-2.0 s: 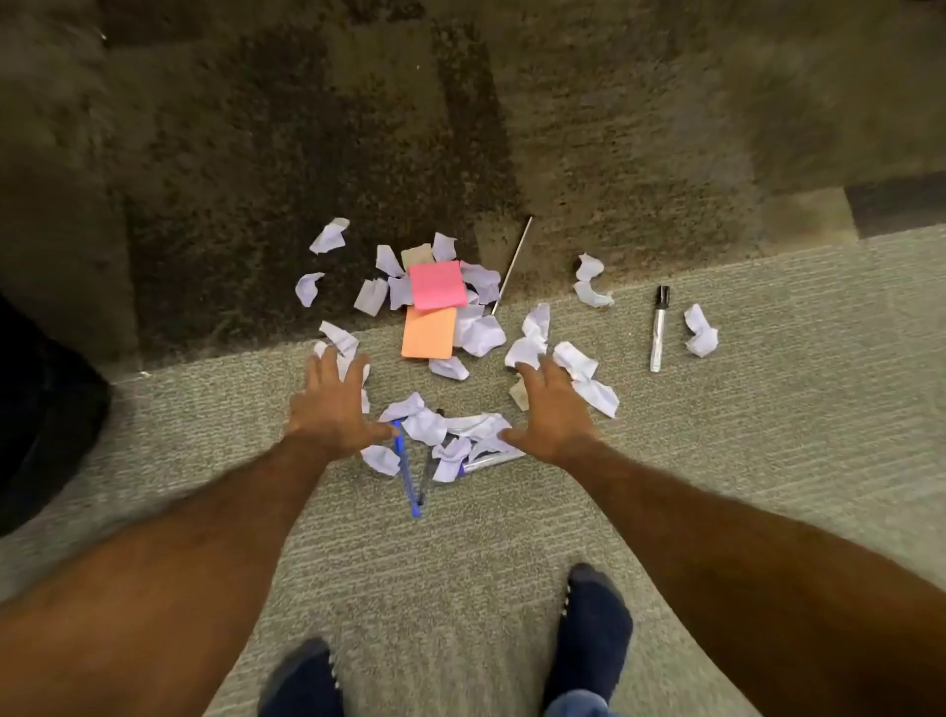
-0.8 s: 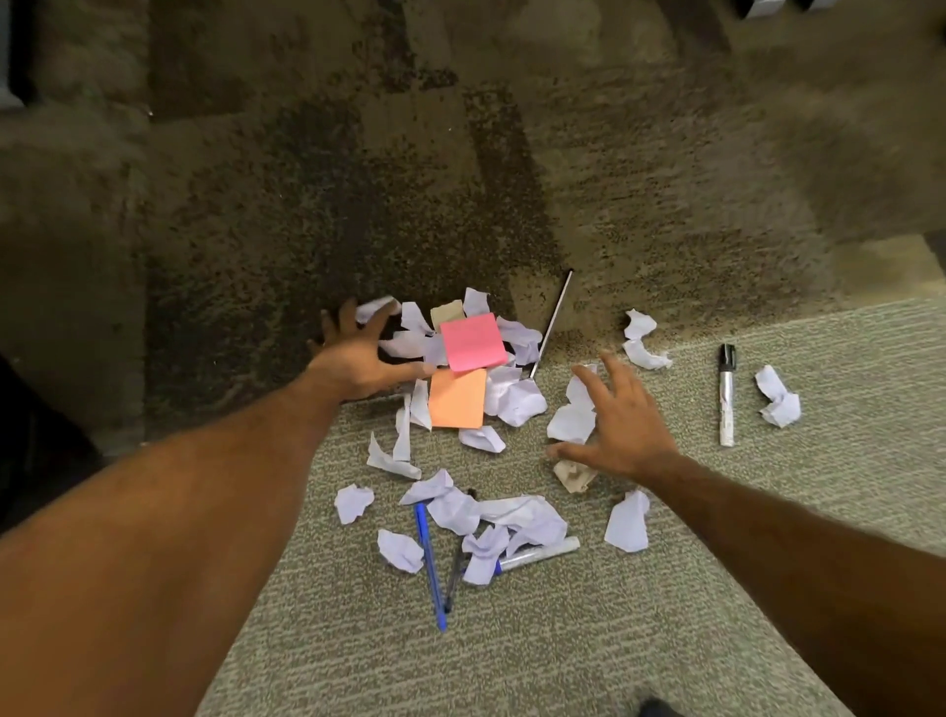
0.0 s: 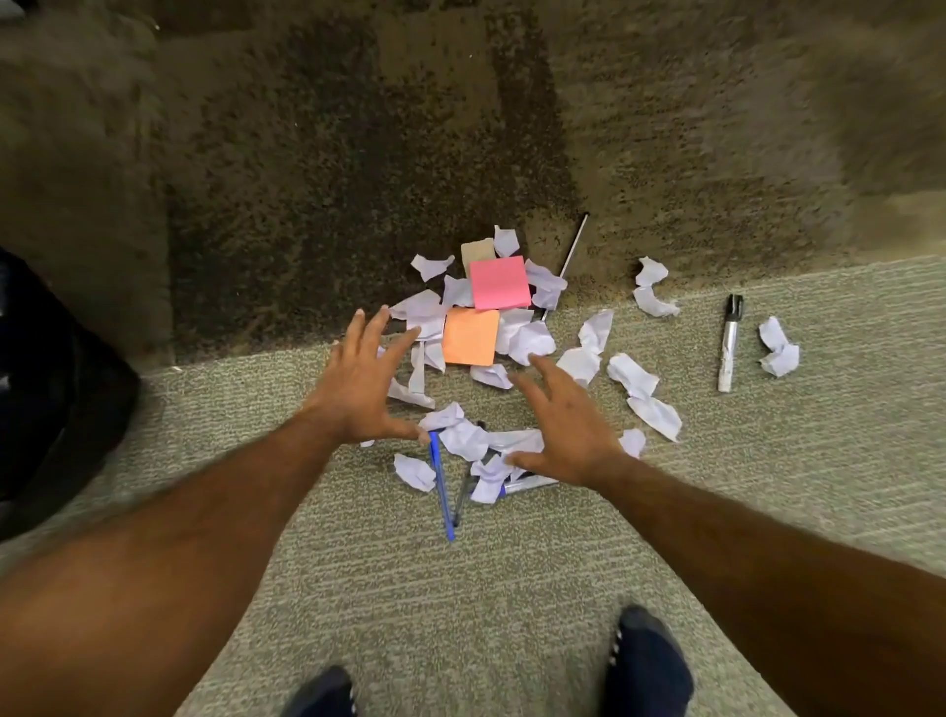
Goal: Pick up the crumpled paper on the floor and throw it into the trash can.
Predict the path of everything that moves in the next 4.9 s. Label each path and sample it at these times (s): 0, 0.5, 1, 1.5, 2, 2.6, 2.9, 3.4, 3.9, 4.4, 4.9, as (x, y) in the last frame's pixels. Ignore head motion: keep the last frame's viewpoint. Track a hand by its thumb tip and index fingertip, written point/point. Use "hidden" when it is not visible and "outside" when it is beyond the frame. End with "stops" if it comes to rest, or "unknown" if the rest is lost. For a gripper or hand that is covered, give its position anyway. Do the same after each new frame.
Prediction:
bunch of crumpled white paper: (421, 328) (419, 327) (409, 335) (408, 333) (420, 299) (414, 211) (307, 245) outside outside stops
left hand: (426, 438)/(410, 326) (424, 382)/(420, 298) (408, 368)/(397, 316) (378, 342)/(395, 313) (403, 281)/(411, 261) (290, 80)/(351, 74) (191, 144)/(203, 141) outside outside (301, 448)/(268, 347) (402, 484)/(375, 371)
right hand: (505, 456)/(513, 368) (449, 395)/(440, 311) (418, 372)/(400, 277) (428, 318)/(414, 313) (408, 301)/(395, 285) (402, 22)/(349, 83) (229, 164)/(188, 157) outside (133, 444)/(193, 342) (423, 455)/(466, 363) (498, 494)/(513, 390)

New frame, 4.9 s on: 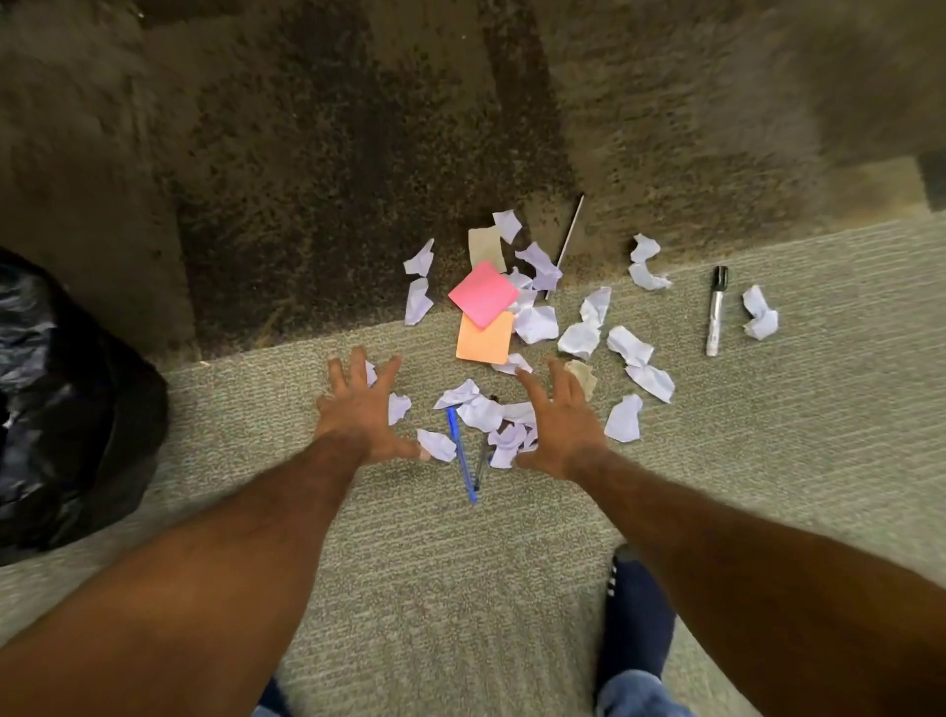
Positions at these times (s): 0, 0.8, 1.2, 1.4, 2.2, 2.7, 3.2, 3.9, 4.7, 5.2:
white marker with blue band: hidden (539, 460) (526, 475) stops
bunch of crumpled white paper: (510, 432) (505, 418) (536, 388) (540, 384) (554, 367) (553, 365) (446, 359) (225, 332) (15, 442) (15, 442)
left hand: (429, 456)/(395, 356) (407, 397)/(409, 391) (451, 419)/(427, 393) (445, 431)/(432, 394) (439, 310)/(440, 276) (405, 340)/(422, 310) (417, 349)/(427, 322) outside/(141, 292) outside (267, 372)/(237, 336)
right hand: (516, 459)/(524, 366) (524, 417)/(520, 403) (539, 389)/(542, 375) (541, 385)/(545, 374) (551, 375)/(557, 362) (544, 365)/(548, 369) (462, 365)/(465, 363) (134, 275)/(116, 302) (16, 380)/(94, 355) (429, 426)/(458, 394)

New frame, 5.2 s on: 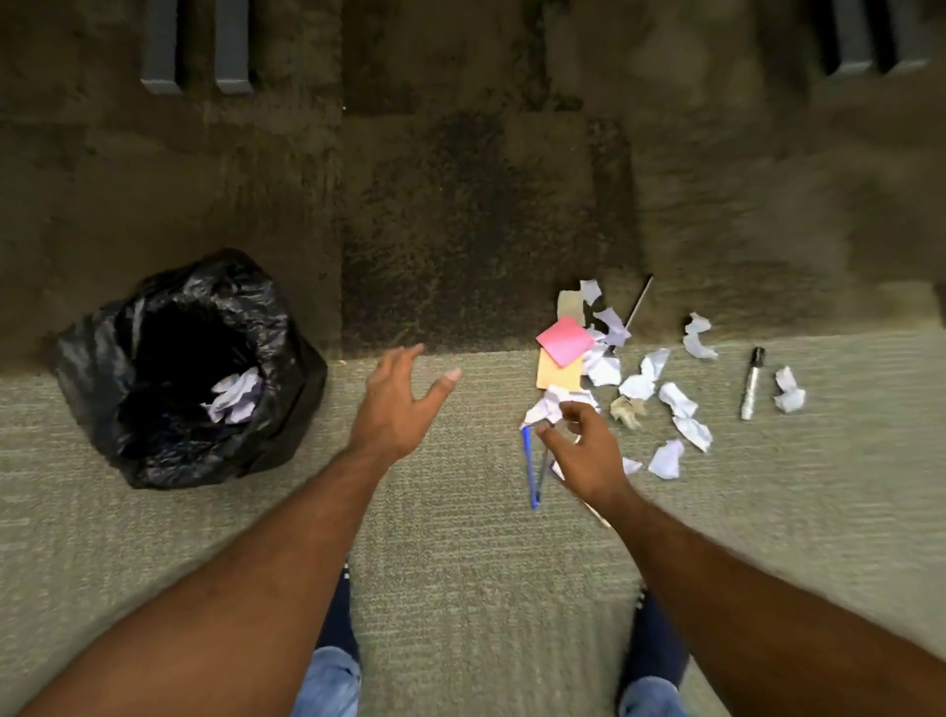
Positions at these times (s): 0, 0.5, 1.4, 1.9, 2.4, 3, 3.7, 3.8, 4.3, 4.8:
bunch of white and tan crumpled paper: (627, 411) (627, 411) (627, 411) (625, 418) (605, 414) (605, 418) (586, 393) (579, 388) (431, 363) (219, 380)
left hand: (452, 370)/(420, 344) (552, 443)/(534, 389) (552, 412)/(555, 390) (566, 396)/(569, 391) (588, 452)/(590, 381) (592, 425)/(593, 402) (607, 408)/(610, 380) (593, 399)/(599, 373) (427, 337)/(441, 331) (112, 366)/(171, 354)
right hand: (538, 428)/(556, 410) (631, 483)/(650, 449) (604, 466)/(616, 441) (641, 433)/(639, 428) (605, 442)/(634, 380) (622, 420)/(629, 401) (608, 407)/(601, 388) (608, 378)/(594, 369) (435, 349)/(431, 326) (182, 351)/(197, 352)

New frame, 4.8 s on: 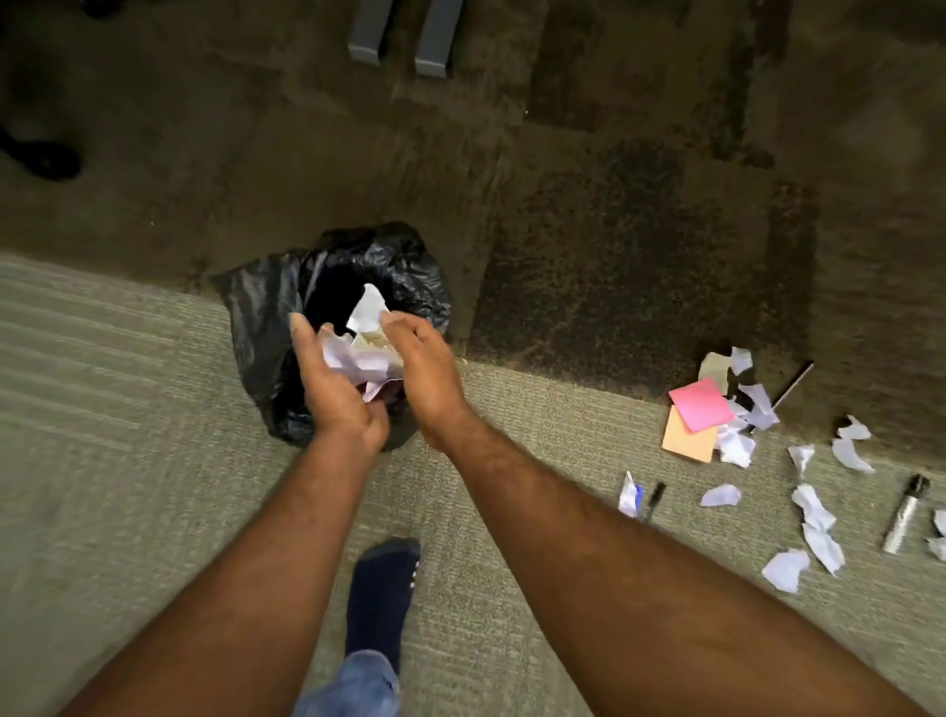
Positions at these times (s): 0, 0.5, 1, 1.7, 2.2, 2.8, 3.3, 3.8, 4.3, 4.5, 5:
bunch of crumpled white paper: (817, 528) (817, 528) (817, 528) (817, 528) (817, 528) (809, 513) (793, 517) (787, 484) (769, 473) (739, 450) (689, 430)
left hand: (311, 315)/(352, 316) (448, 343)/(426, 319) (637, 505)/(618, 431) (638, 524)/(641, 483) (670, 476)/(687, 478) (721, 498)/(725, 474) (751, 483)/(744, 486) (760, 487)/(778, 475) (797, 460)/(792, 465) (750, 434)/(740, 424) (713, 415)/(696, 407)
right hand: (381, 320)/(379, 322) (546, 372)/(554, 359) (680, 537)/(703, 506) (729, 571)/(752, 529) (744, 571)/(776, 531) (769, 584)/(809, 509) (799, 555)/(793, 525) (803, 495)/(826, 491) (768, 465)/(767, 457) (775, 459)/(781, 445) (714, 465)/(738, 401)

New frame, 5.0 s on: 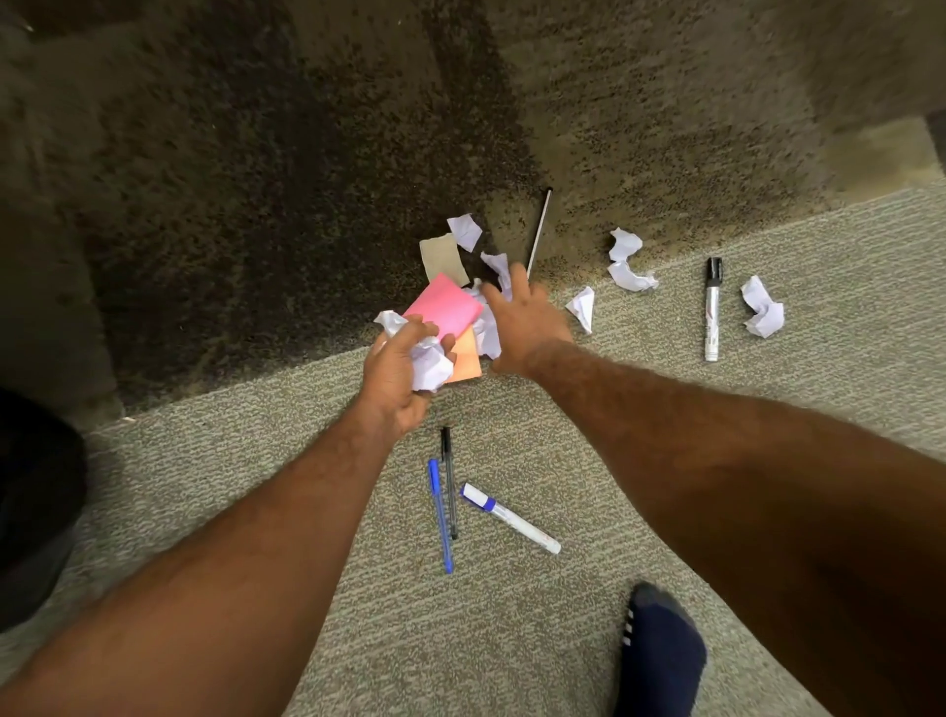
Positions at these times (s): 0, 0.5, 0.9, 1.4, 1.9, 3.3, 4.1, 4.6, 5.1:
pink sticky note pad: (445, 306) (445, 306) (445, 306) (445, 306) (445, 306) (445, 306) (445, 306) (446, 308) (425, 314)
orange sticky note pad: (466, 358) (466, 358) (466, 358) (466, 358) (466, 358) (466, 358) (466, 358) (452, 355) (439, 353)
bunch of crumpled white paper: (423, 356) (426, 362) (477, 351) (355, 354) outside outside stops
left hand: (437, 323)/(424, 321) (439, 329)/(427, 324) (451, 321)/(454, 307) (329, 311)/(346, 295) outside (322, 526)/(278, 423) (441, 358)/(414, 326) (442, 334)/(419, 290) (408, 334)/(394, 289)
right hand: (497, 371)/(486, 281) (523, 337)/(522, 330) (507, 351)/(518, 345) (323, 355)/(346, 296) outside (519, 510)/(538, 436) (504, 381)/(511, 385) (456, 362)/(463, 361) (456, 358)/(451, 338)

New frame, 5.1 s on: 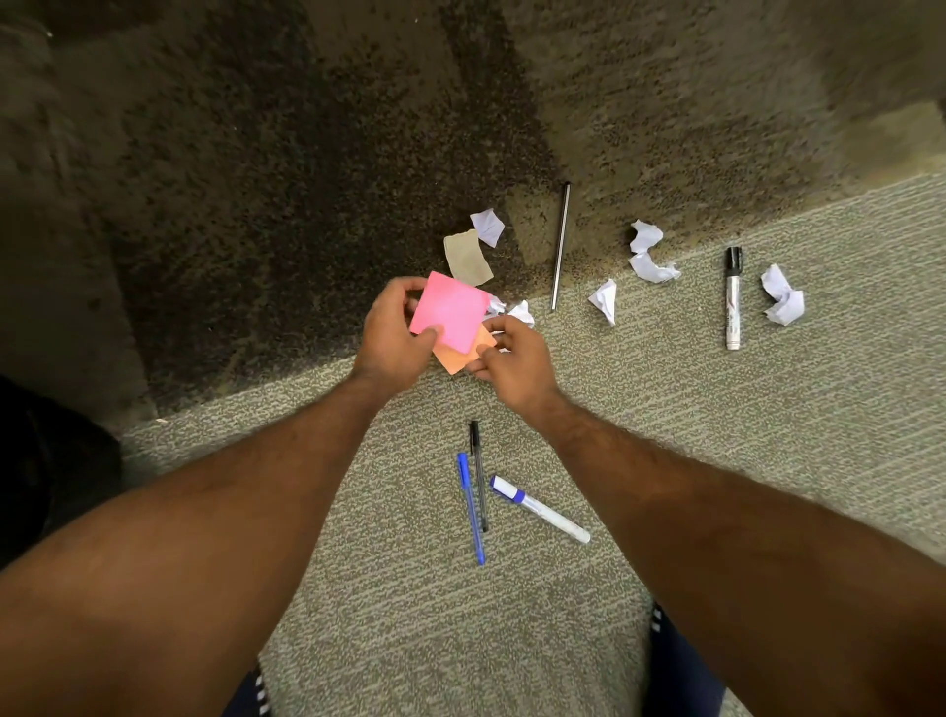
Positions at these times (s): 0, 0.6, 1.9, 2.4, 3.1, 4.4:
pink sticky note pad: (451, 310) (387, 328) stops
orange sticky note pad: (464, 349) (413, 358) hidden (394, 360) stops
bunch of white and tan paper scraps: (511, 313) (490, 332) (497, 346) (508, 339) (432, 388) outside
left hand: (436, 331)/(421, 286) (396, 338)/(356, 287) (481, 408)/(501, 285) (508, 364)/(502, 314) (422, 321)/(446, 337) outside
right hand: (484, 353)/(479, 333) (519, 335)/(510, 323) (493, 397)/(527, 298) (495, 369)/(511, 339) (441, 332)/(431, 333) outside

